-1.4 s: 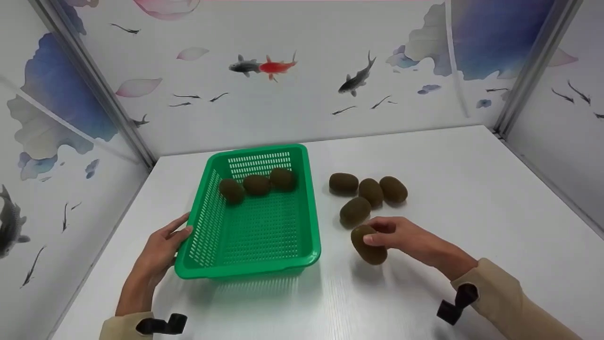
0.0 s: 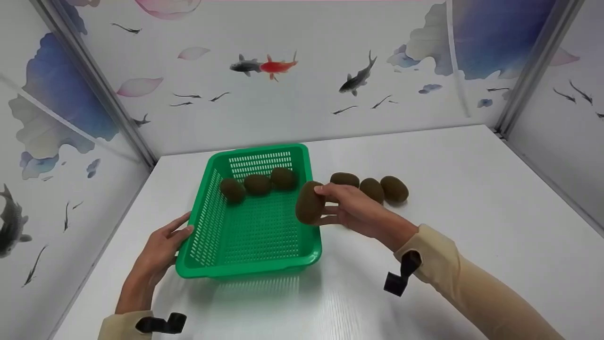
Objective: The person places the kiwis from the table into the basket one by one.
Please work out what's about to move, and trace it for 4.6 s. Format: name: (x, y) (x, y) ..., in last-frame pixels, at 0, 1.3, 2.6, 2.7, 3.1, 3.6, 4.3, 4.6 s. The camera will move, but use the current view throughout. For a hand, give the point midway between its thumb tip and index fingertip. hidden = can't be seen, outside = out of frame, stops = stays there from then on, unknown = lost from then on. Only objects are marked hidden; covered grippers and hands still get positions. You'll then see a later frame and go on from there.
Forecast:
brown kiwi: (310, 202) (261, 183) (249, 192) (250, 193) (253, 197) (243, 206) (240, 211) (240, 211)
right hand: (316, 191) (270, 171) (258, 180) (261, 182) (263, 185) (263, 190) (268, 179) (280, 175)

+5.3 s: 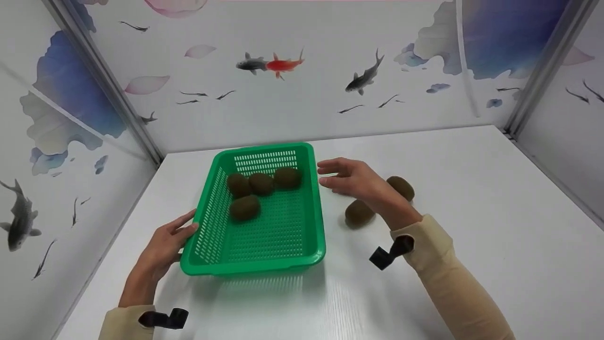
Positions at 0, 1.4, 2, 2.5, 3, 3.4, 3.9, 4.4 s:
brown kiwi: (401, 188) (401, 188) (401, 188) (400, 190) (401, 190) (400, 185) (396, 179) (381, 174)
right hand: (323, 174) (401, 164) (404, 179) (405, 183) (404, 183) (403, 180) (400, 176) (388, 169)

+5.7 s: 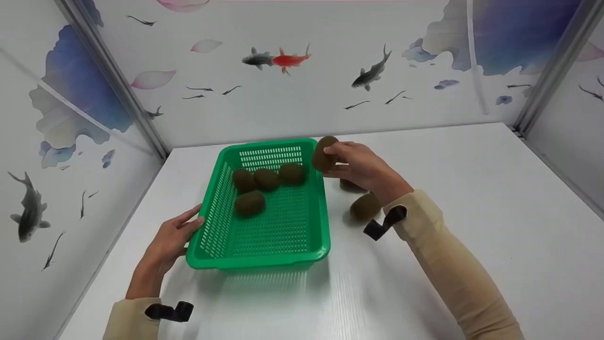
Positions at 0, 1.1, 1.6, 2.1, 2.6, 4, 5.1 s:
brown kiwi: (326, 154) (284, 169) (280, 181) (279, 188) (285, 197) stops
right hand: (329, 151) (285, 163) (287, 174) (292, 179) (296, 170) (354, 167) (391, 177)

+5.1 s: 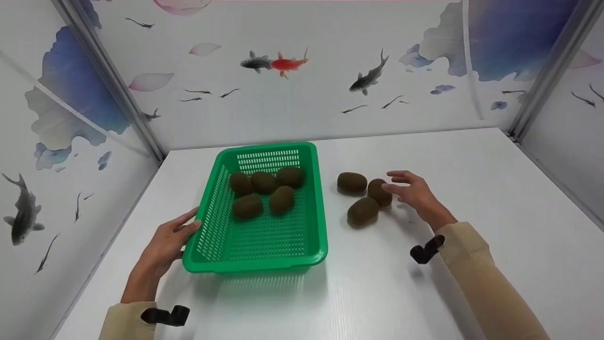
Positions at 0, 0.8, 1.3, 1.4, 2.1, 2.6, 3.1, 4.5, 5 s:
brown kiwi: (379, 192) (380, 192) (382, 193) (384, 192) (380, 187) (371, 180) (349, 175) (274, 190) (261, 200)
right hand: (388, 180) (384, 184) (388, 186) (389, 185) (385, 181) (377, 175) (357, 169) (277, 182) (263, 195)

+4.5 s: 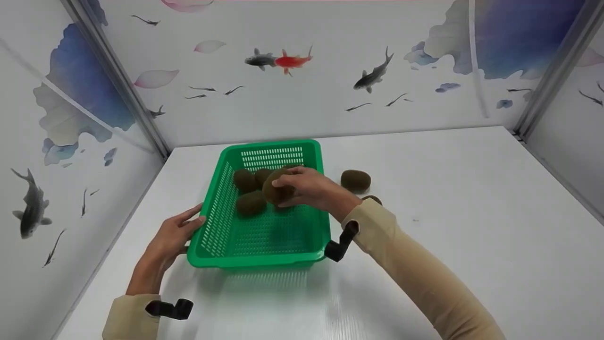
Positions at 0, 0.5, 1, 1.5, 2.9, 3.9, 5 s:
brown kiwi: (277, 187) (265, 197) (256, 208) (238, 224) stops
right hand: (281, 179) (267, 192) (268, 199) (270, 201) (311, 180) (362, 190) (365, 210)

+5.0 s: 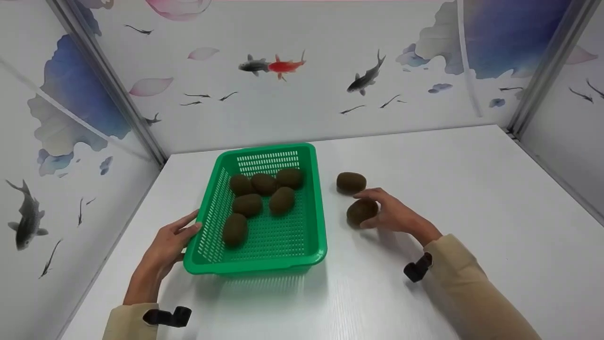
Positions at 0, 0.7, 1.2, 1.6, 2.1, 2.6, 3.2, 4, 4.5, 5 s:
brown kiwi: (361, 212) (360, 212) (356, 207) (349, 196) (336, 187) (316, 182) (285, 192) (271, 210) (260, 230) (260, 230)
right hand: (361, 212) (360, 213) (358, 209) (353, 194) (340, 182) (320, 173) (291, 182) (272, 198) (278, 203) (288, 196)

